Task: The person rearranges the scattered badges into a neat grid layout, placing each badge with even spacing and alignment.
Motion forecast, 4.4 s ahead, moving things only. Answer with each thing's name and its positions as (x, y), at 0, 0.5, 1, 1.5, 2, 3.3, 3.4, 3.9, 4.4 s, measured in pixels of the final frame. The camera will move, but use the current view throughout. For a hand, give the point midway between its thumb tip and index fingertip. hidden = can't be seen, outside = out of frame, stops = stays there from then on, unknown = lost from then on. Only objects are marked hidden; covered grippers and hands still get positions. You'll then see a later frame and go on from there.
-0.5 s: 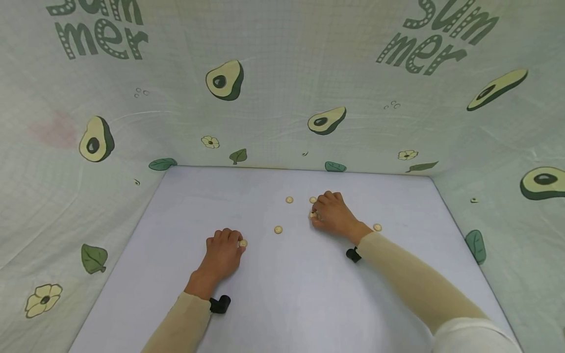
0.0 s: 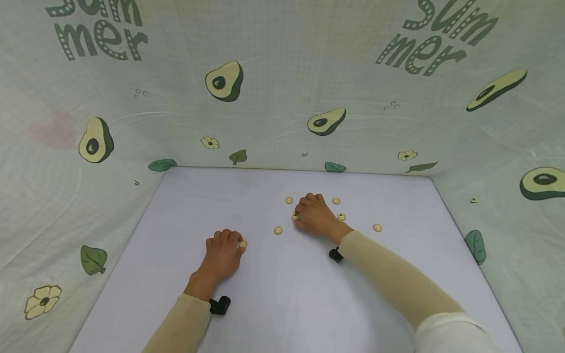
right hand: (298, 218) (293, 221) (292, 220) (292, 220) (295, 216) (379, 219) (382, 221) (384, 228) (384, 229)

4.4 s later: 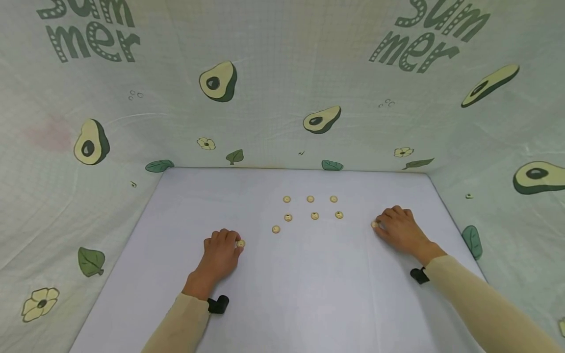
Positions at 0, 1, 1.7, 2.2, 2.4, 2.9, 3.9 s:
round cream badge: (374, 225) (360, 221) (346, 233) (345, 234) (345, 234) (344, 234) hidden
right hand: (381, 227) (366, 223) (352, 235) (350, 236) (350, 236) (349, 235) (340, 228)

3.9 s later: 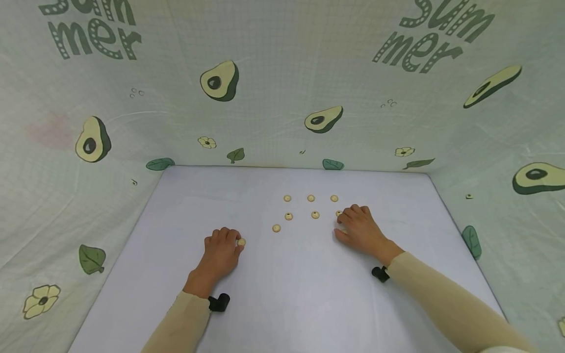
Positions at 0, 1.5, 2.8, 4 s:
round cream badge: (276, 228) (275, 228) (284, 230) (323, 234)
right hand: (341, 228) (279, 230) (287, 232) (327, 237)

